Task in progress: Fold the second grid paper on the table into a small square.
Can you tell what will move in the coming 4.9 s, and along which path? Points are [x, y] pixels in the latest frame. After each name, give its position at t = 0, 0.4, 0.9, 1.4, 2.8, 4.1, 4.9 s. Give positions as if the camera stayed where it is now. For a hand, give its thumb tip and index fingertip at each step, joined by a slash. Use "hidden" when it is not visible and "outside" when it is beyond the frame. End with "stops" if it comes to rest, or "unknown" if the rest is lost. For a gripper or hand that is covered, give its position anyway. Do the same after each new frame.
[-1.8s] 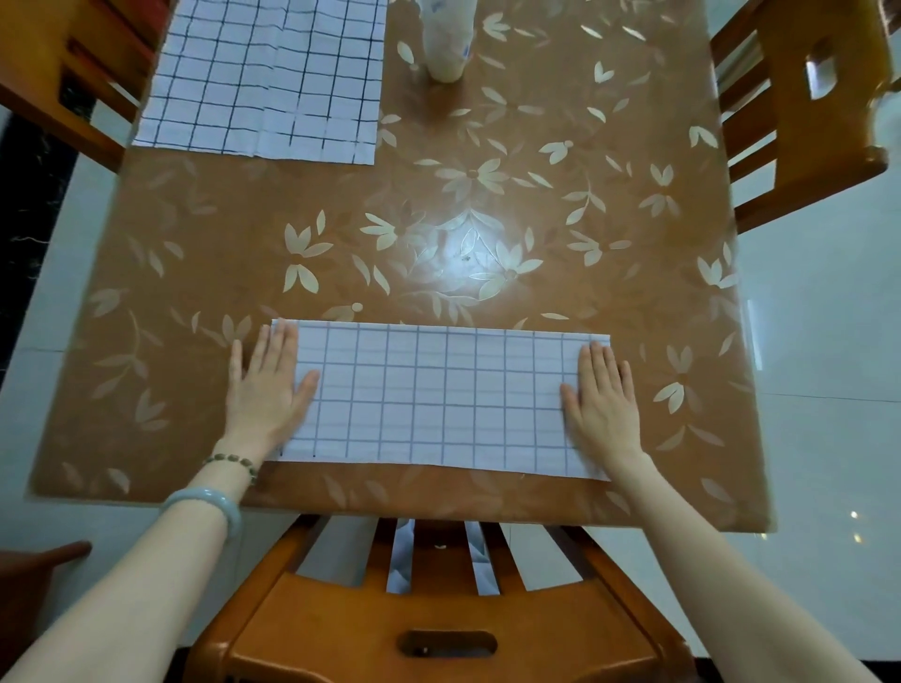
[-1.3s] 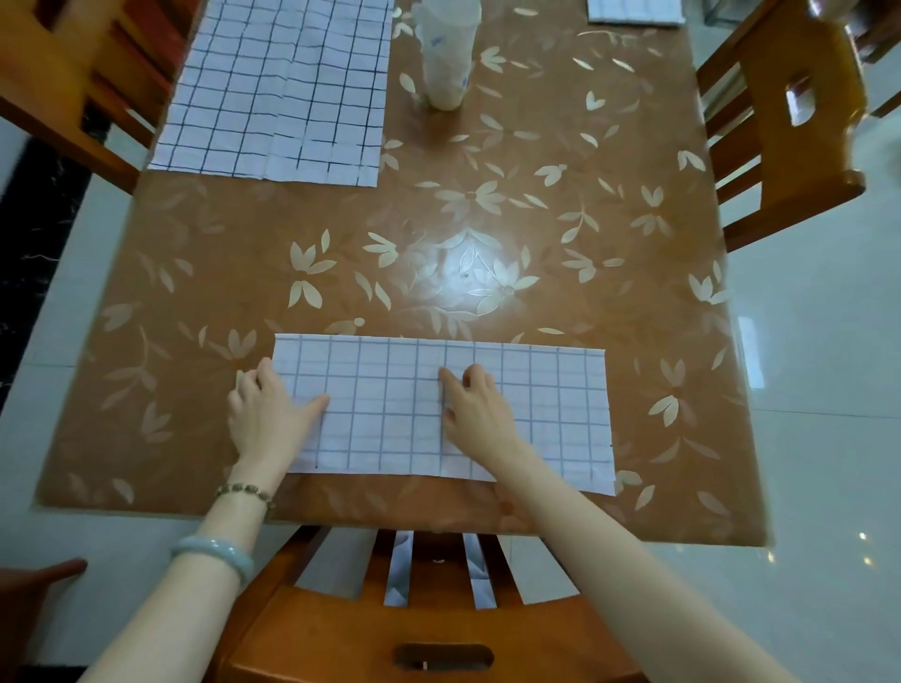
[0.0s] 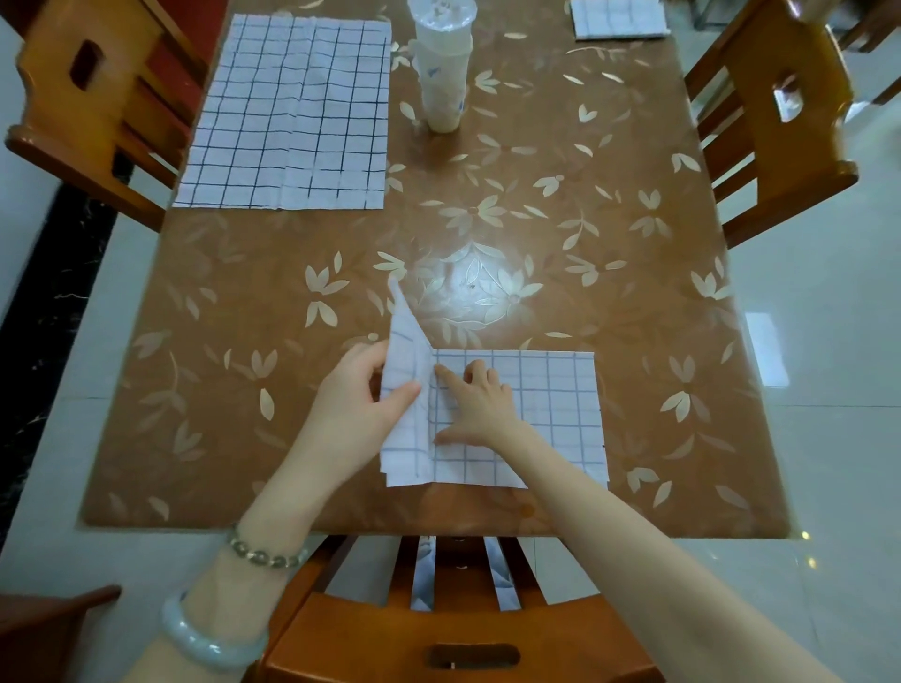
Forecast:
white grid paper: [472, 415] [513, 409] [515, 414] [522, 417] [456, 418] stops
left hand: [418, 375]/[422, 346] [526, 386]/[519, 344] [572, 403]/[567, 395] [534, 392]/[520, 366] [380, 382]/[372, 372] [378, 377]/[358, 357] [457, 424]/[423, 371]
right hand: [436, 437]/[440, 365] [559, 424]/[576, 375] [576, 426]/[580, 390] [621, 401]/[607, 377] [529, 360]/[533, 350] [502, 395]/[496, 369] [503, 394]/[499, 360]

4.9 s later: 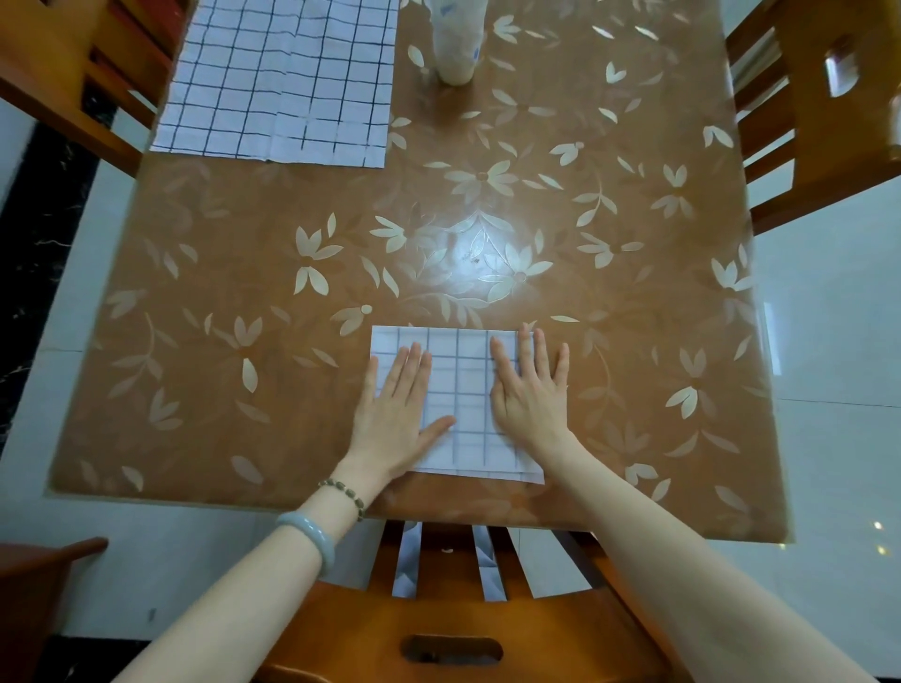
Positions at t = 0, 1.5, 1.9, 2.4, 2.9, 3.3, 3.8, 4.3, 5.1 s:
white grid paper: [456, 401] [455, 400] [454, 399] [463, 402] [497, 398] [498, 399] [499, 405] stops
left hand: [452, 409]/[419, 350] [417, 393]/[359, 362] [406, 413]/[396, 371] [423, 445]/[417, 364] [509, 441]/[502, 365] [530, 450]/[531, 385] [466, 381]/[458, 338] [473, 390]/[460, 343] [486, 419]/[468, 356]
right hand: [502, 378]/[500, 342] [461, 414]/[461, 362] [450, 431]/[459, 344] [448, 432]/[457, 330] [553, 389]/[541, 370] [557, 390]/[523, 363] [523, 373]/[523, 346] [505, 379]/[517, 347] [503, 398]/[516, 360]

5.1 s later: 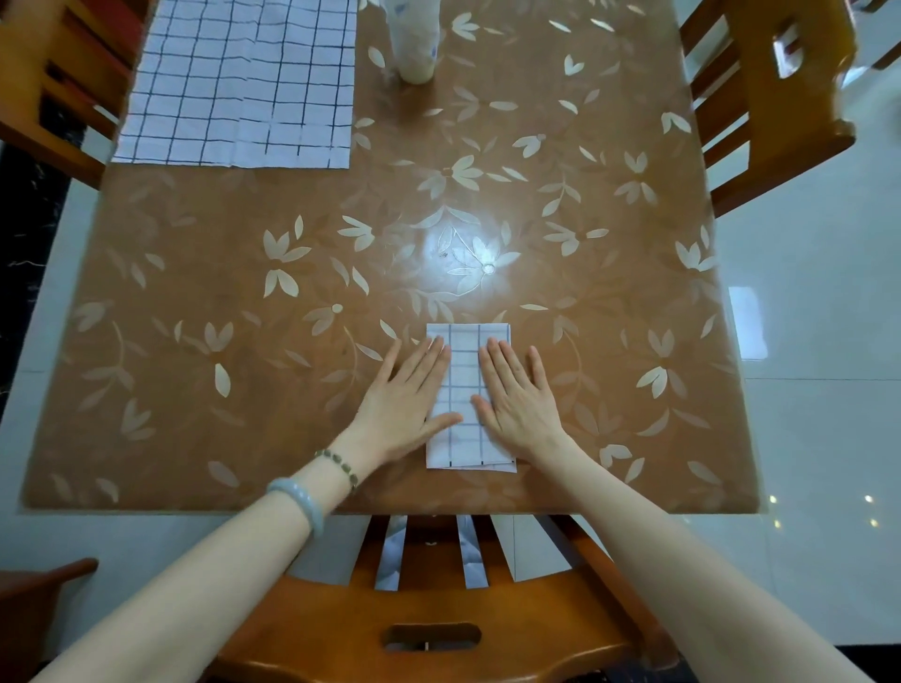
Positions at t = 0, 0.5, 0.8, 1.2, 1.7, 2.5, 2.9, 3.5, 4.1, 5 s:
white grid paper: [469, 396] [470, 397] [469, 396] [475, 396] [441, 457] [808, 487] outside outside outside outside
left hand: [459, 410]/[441, 349] [445, 423]/[440, 363] [435, 425]/[413, 375] [456, 395]/[451, 374] [429, 444]/[449, 428] [744, 504]/[743, 479] outside outside outside outside
right hand: [477, 389]/[489, 351] [478, 392]/[490, 351] [476, 394]/[490, 355] [477, 391]/[490, 359] [501, 409]/[503, 407] [885, 528]/[859, 517] outside outside outside outside

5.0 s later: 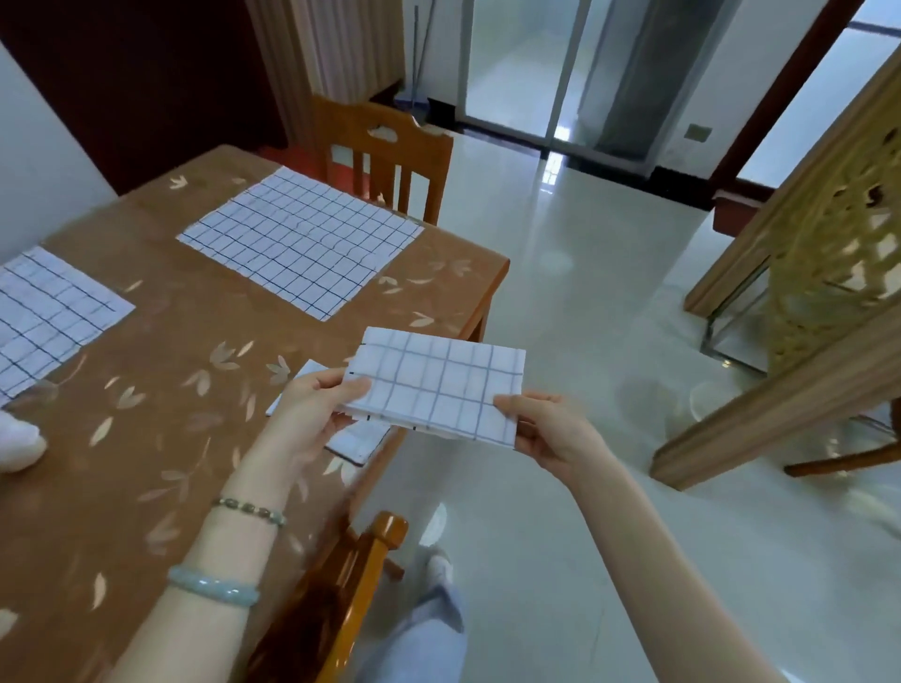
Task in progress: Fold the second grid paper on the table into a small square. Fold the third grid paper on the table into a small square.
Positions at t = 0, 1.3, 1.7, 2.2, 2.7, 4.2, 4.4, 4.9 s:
white grid paper: [435, 384] [380, 355] [376, 355] [377, 348] stops
left hand: [370, 387]/[377, 381] [350, 335]/[329, 320] [379, 363]/[356, 347] [326, 329]/[268, 326] [239, 646]/outside unknown
right hand: [493, 407]/[490, 405] [415, 362]/[427, 353] [396, 361]/[412, 341] [383, 319]/[368, 272] [306, 558]/[161, 499] unknown

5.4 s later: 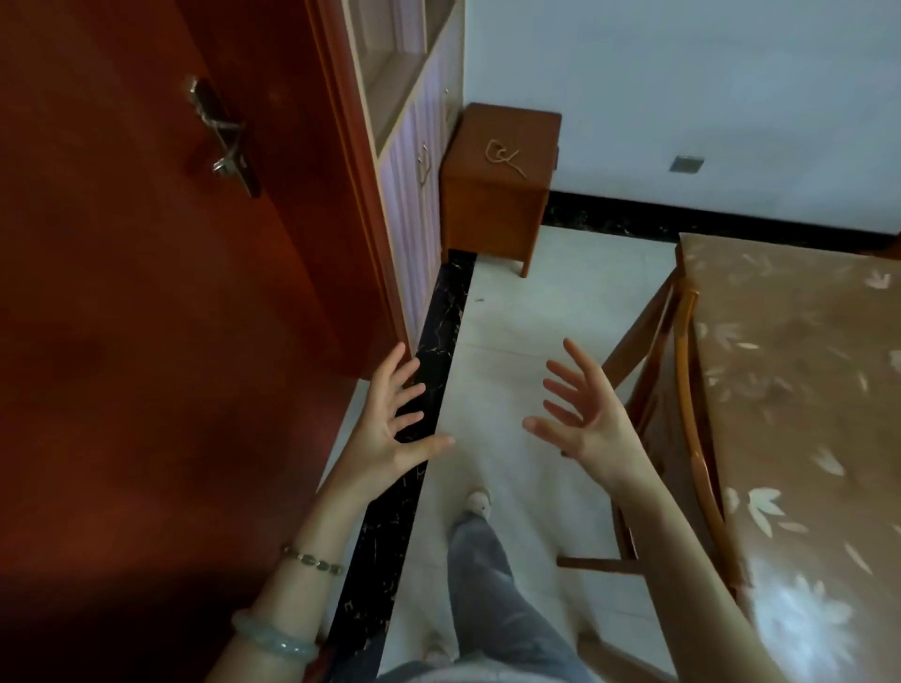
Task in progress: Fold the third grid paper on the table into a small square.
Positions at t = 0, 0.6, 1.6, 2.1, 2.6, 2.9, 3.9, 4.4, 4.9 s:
left hand: [454, 438]/[407, 343] [523, 207]/[498, 165] [661, 77]/[676, 51] [794, 49]/[821, 26] outside outside outside outside outside
right hand: [526, 424]/[560, 338] [574, 196]/[609, 161] [692, 93]/[740, 75] [819, 67]/[879, 54] outside outside outside outside outside

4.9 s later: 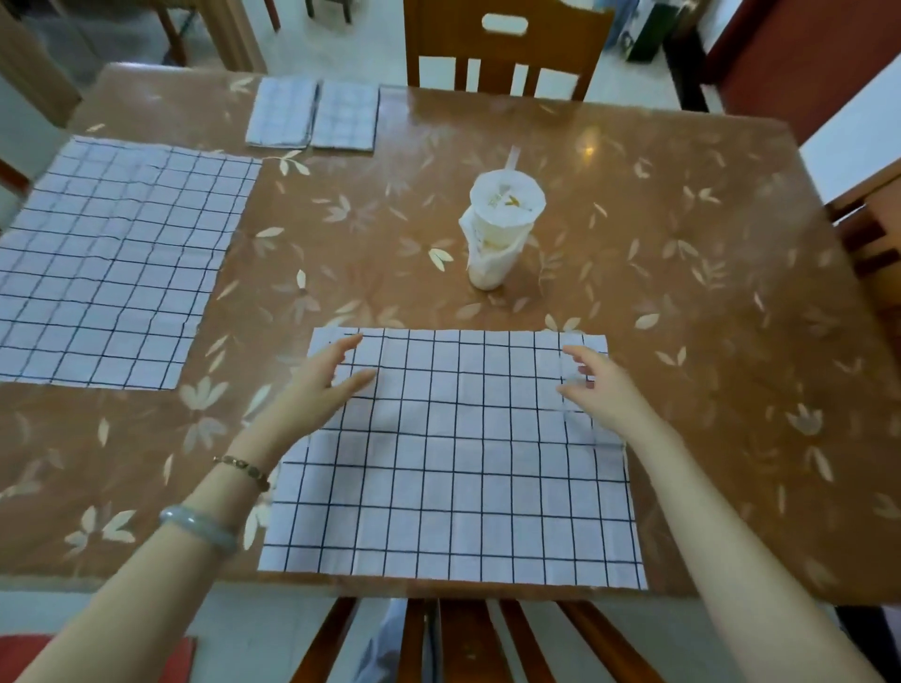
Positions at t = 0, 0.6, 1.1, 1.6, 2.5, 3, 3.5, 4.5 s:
white grid paper: [458, 444] [456, 448] [460, 414] [462, 458] [459, 472] [456, 470] [463, 470] [453, 469]
left hand: [373, 373]/[361, 335] [332, 350]/[336, 330] [320, 316]/[308, 319] [297, 484]/[295, 483] [382, 473]/[374, 442] [439, 456]/[427, 420] [336, 438]/[308, 405] [328, 455]/[290, 424]
right hand: [562, 385]/[563, 349] [596, 349]/[593, 350] [626, 315]/[618, 316] [658, 460]/[642, 454] [595, 465]/[582, 440] [449, 445]/[457, 409] [589, 435]/[606, 403] [572, 435]/[593, 407]

